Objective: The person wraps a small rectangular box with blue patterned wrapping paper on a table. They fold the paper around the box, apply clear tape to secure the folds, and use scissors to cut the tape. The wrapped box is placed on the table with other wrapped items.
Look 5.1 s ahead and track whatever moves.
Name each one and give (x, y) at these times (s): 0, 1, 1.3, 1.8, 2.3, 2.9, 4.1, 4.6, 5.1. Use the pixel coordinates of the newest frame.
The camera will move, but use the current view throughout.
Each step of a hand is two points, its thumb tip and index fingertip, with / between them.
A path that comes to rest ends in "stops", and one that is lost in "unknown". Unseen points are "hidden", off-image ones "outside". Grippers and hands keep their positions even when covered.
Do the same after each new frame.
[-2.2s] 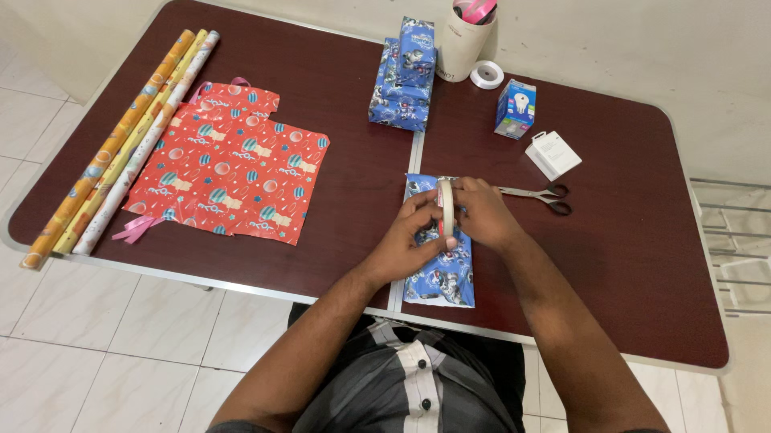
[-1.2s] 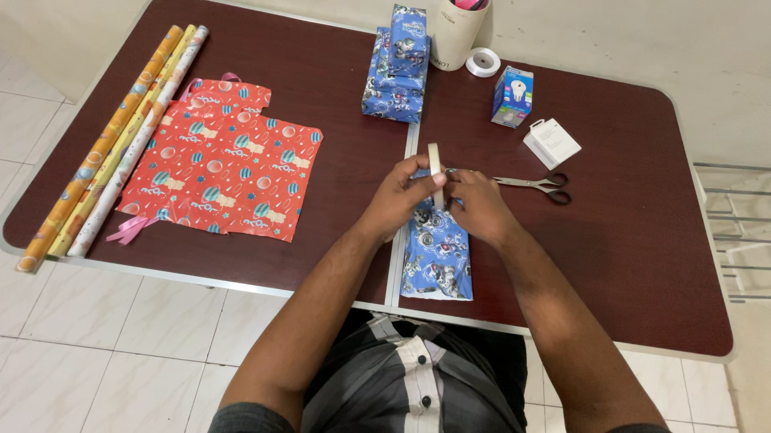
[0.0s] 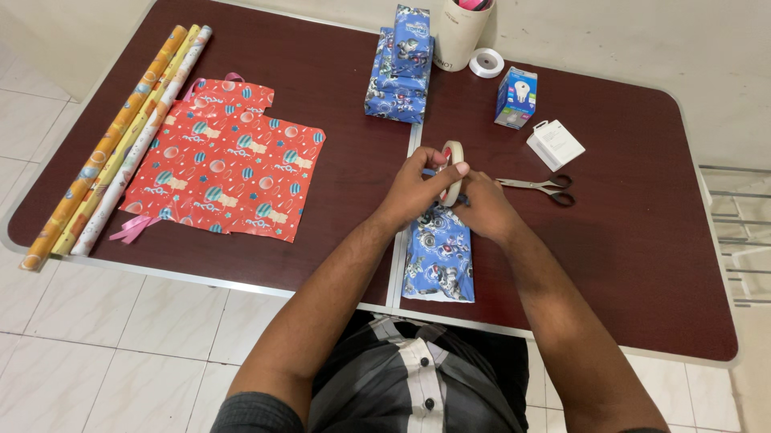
black-handled scissors: (541, 186) (535, 186) (545, 190) (549, 197) (541, 202) (536, 192) (541, 217) (504, 213) (482, 211)
left hand: (462, 166)/(447, 163) (455, 158)/(442, 155) (453, 155)/(439, 151) (453, 155)/(438, 151) (454, 155)/(439, 151) (455, 153)/(439, 149) (452, 152)/(433, 144) stops
right hand: (451, 206)/(445, 192) (545, 195)/(543, 181) (559, 204)/(560, 187) (552, 225)/(573, 204) (542, 236)/(560, 224) (527, 200)/(538, 190) (555, 243)/(567, 238) (522, 239)/(534, 232) (503, 234)/(513, 223)

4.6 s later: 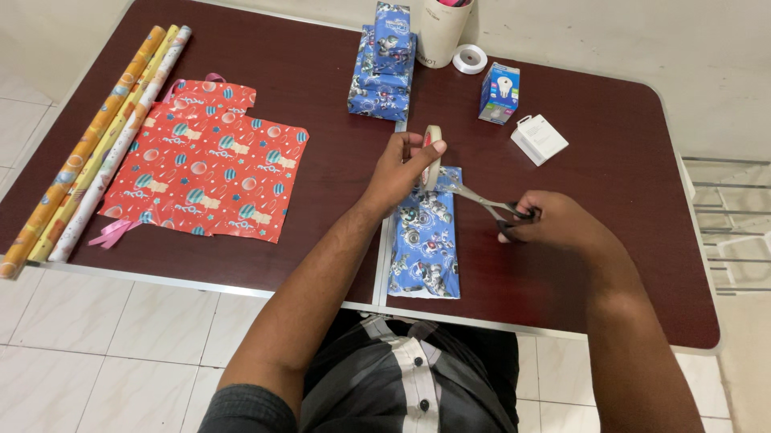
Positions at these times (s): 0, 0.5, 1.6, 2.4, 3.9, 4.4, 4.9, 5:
roll of clear tape: (431, 158) (431, 156) (431, 153) (360, 147) hidden (347, 192) stops
black-handled scissors: (492, 206) (470, 204) (474, 206) (532, 211) hidden hidden hidden hidden
flat box in blue patterned wrapping paper: (424, 233) (424, 233) (424, 233) (424, 233) (419, 209) (423, 200) stops
left hand: (439, 146)/(420, 139) (437, 143)/(421, 139) (434, 135)/(428, 139) (337, 127)/(358, 131) (401, 183)/(363, 147) (419, 151)/(399, 107) (416, 150)/(404, 110) (416, 149)/(405, 113)
right hand: (511, 233)/(523, 225) (492, 227)/(501, 216) (499, 225)/(509, 217) (548, 239)/(563, 235) (436, 131)/(435, 118) (426, 147)/(430, 130) stops

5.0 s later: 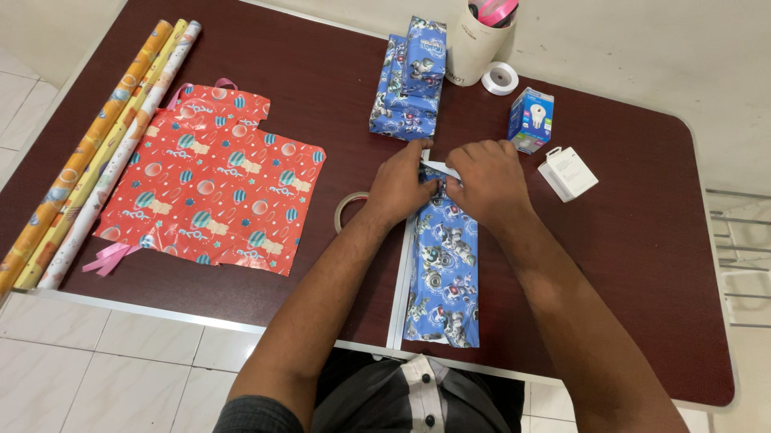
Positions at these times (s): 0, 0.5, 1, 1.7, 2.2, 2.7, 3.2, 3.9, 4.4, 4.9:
flat box in blue patterned wrapping paper: (445, 255) (445, 255) (444, 257) (445, 271) (446, 282) stops
left hand: (438, 182)/(428, 141) (438, 176)/(433, 170) (440, 179)/(434, 171) (433, 218)/(434, 195) (436, 230)/(437, 199) (433, 245)/(434, 209) (440, 263)/(424, 216) (440, 262)/(433, 224) stops
right hand: (449, 181)/(452, 168) (452, 178)/(458, 174) (462, 175)/(466, 173) (457, 222)/(463, 212) (455, 242)/(459, 234) (450, 246)/(457, 239) (450, 247)/(456, 244) (446, 248)/(450, 243) (453, 249)/(448, 246) (471, 255)/(447, 237)

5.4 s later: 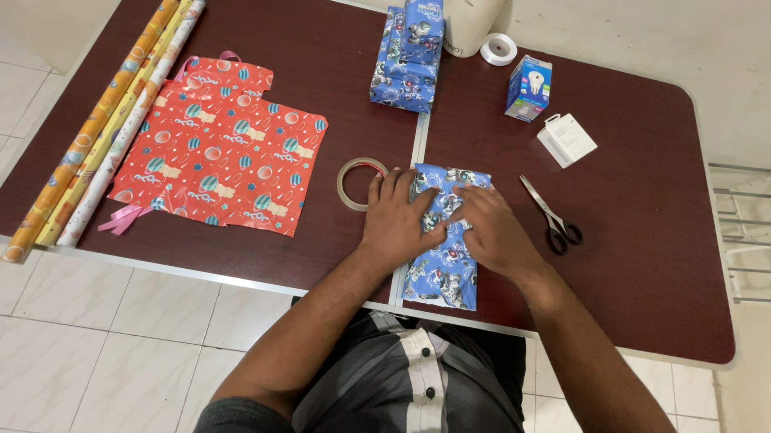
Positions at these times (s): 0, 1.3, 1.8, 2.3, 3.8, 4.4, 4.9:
flat box in blue patterned wrapping paper: (445, 238) (443, 238) (446, 234) (461, 205) (496, 218) (483, 225) (495, 179)
left hand: (442, 225)/(433, 188) (420, 213)/(414, 178) (433, 243)/(410, 228) (447, 222)/(429, 198) (433, 201)/(419, 133) (444, 182)/(444, 169) (432, 158)/(429, 155)
right hand: (472, 231)/(452, 218) (466, 232)/(446, 210) (482, 229)/(485, 232) (471, 231)/(486, 222) (538, 236)/(509, 213) (577, 214)/(506, 226) (562, 220)/(498, 192)

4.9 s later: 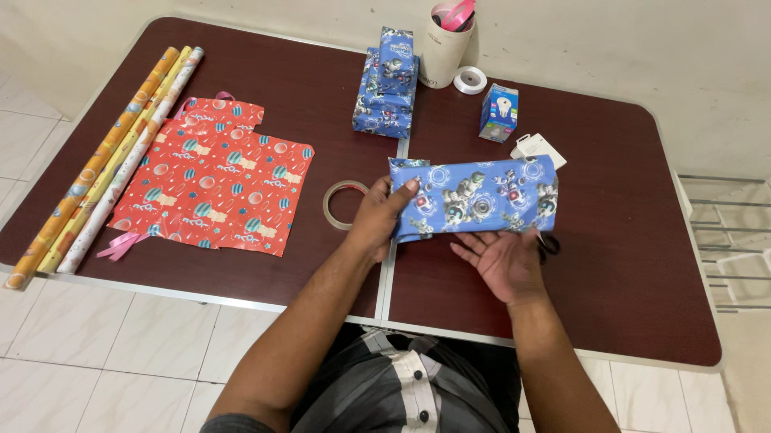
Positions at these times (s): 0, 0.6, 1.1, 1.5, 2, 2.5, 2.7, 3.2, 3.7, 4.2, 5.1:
flat box in blue patterned wrapping paper: (473, 197) (490, 198) (482, 199) (478, 210) (474, 216) (472, 213) (470, 212) (466, 215) (458, 211) stops
left hand: (414, 181)/(413, 179) (411, 197)/(412, 188) (450, 216)/(431, 150) (460, 229)/(459, 188) (462, 216)/(463, 199) (456, 193)/(462, 203) (454, 190)/(462, 193) (449, 198)/(444, 225) (439, 239)/(442, 229) (440, 234)/(435, 235) (431, 223)/(415, 235)
right hand: (537, 230)/(479, 210) (501, 211)/(492, 198) (478, 225)/(477, 198) (475, 232)/(474, 198) (488, 207)/(480, 208) (491, 199)/(477, 205) (488, 196)/(476, 202) (487, 205)/(478, 213) (463, 244)/(458, 237) (462, 237)/(465, 239) (459, 231)/(471, 230)

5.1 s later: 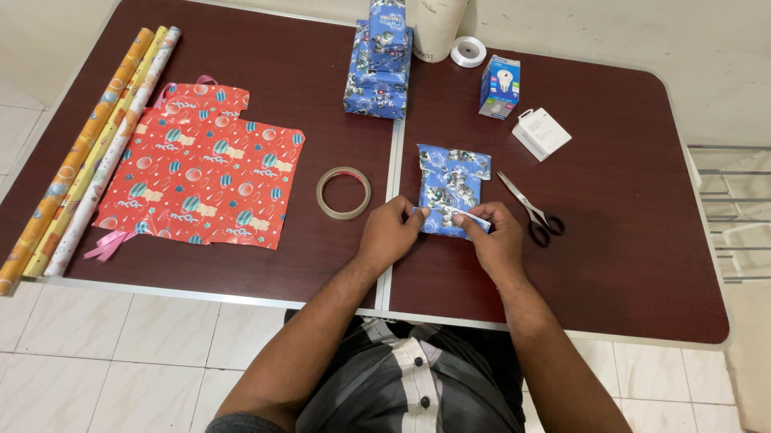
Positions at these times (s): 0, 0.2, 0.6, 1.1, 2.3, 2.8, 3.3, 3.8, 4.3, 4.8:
flat box in blue patterned wrapping paper: (452, 192) (452, 192) (449, 193) (453, 186) (441, 187) (445, 181) (447, 181) (446, 178) stops
left hand: (427, 210)/(411, 223) (426, 212)/(412, 223) (423, 209)/(410, 229) (423, 225)/(418, 219) (412, 217)/(402, 223) (429, 207)/(408, 199) (431, 207)/(408, 205) (435, 208)/(411, 205) (431, 202)/(413, 203) (432, 204)/(419, 213)
right hand: (457, 217)/(469, 215) (455, 219)/(483, 203) (456, 219)/(472, 223) (469, 210)/(475, 213) (461, 208)/(465, 215) (462, 204)/(468, 212) (477, 219)/(476, 222) (481, 204)/(480, 213) (479, 195)/(476, 199) (473, 195)/(475, 206)

